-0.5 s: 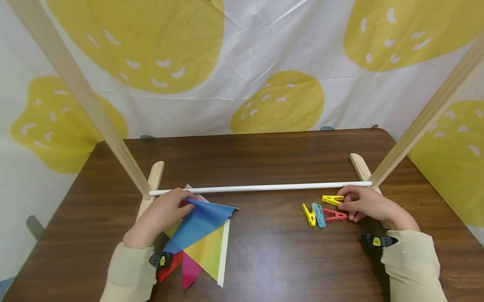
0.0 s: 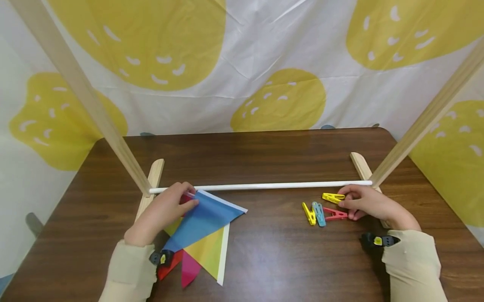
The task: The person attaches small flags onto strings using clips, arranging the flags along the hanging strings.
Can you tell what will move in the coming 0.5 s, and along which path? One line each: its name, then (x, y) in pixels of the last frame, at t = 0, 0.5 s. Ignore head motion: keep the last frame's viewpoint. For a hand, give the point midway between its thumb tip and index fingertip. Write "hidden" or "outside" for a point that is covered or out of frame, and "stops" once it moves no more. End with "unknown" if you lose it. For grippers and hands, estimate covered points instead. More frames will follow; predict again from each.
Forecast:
left hand: (203, 197) (211, 203)

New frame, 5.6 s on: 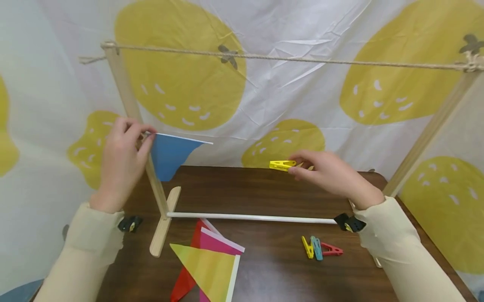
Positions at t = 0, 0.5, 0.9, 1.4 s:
blue triangular flag: (172, 153) (167, 134) (163, 117) (164, 106)
yellow clothespin: (282, 165) (272, 151) (267, 138) (251, 115)
left hand: (161, 134) (150, 111) (142, 94) (142, 83)
right hand: (288, 166) (277, 150) (273, 140) (258, 120)

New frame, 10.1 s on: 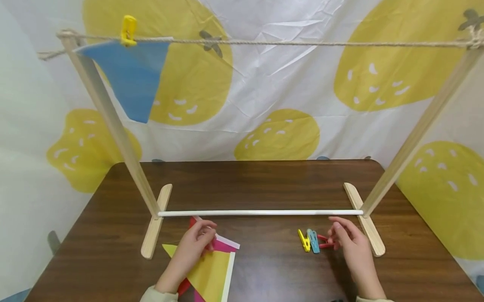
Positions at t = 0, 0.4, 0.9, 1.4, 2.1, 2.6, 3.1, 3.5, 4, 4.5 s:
pink triangular flag: (221, 247) (221, 247) (217, 238) (212, 239) (207, 239) (207, 240) (206, 241) stops
left hand: (219, 223) (221, 227) (222, 228) (229, 238) (234, 244) (235, 247) (233, 250) (232, 248) (231, 244) (227, 237)
right hand: (331, 217) (326, 223) (333, 226) (325, 231) (320, 238) (319, 234) (322, 233) (324, 228) stops

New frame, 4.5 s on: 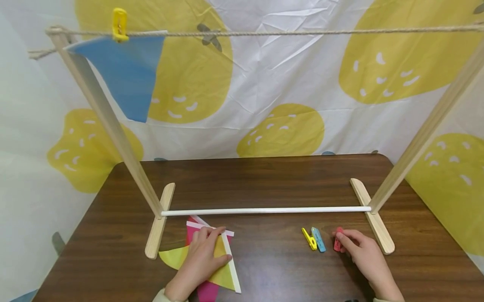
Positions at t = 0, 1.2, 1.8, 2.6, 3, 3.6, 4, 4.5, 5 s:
red clothespin: (339, 239) (338, 232) (338, 232) (334, 235) (333, 235) (334, 235) (338, 228) (343, 225) (347, 222)
right hand: (334, 228) (338, 223) (337, 223) (335, 233) (333, 233) (336, 231) (341, 227) (345, 226) (348, 224)

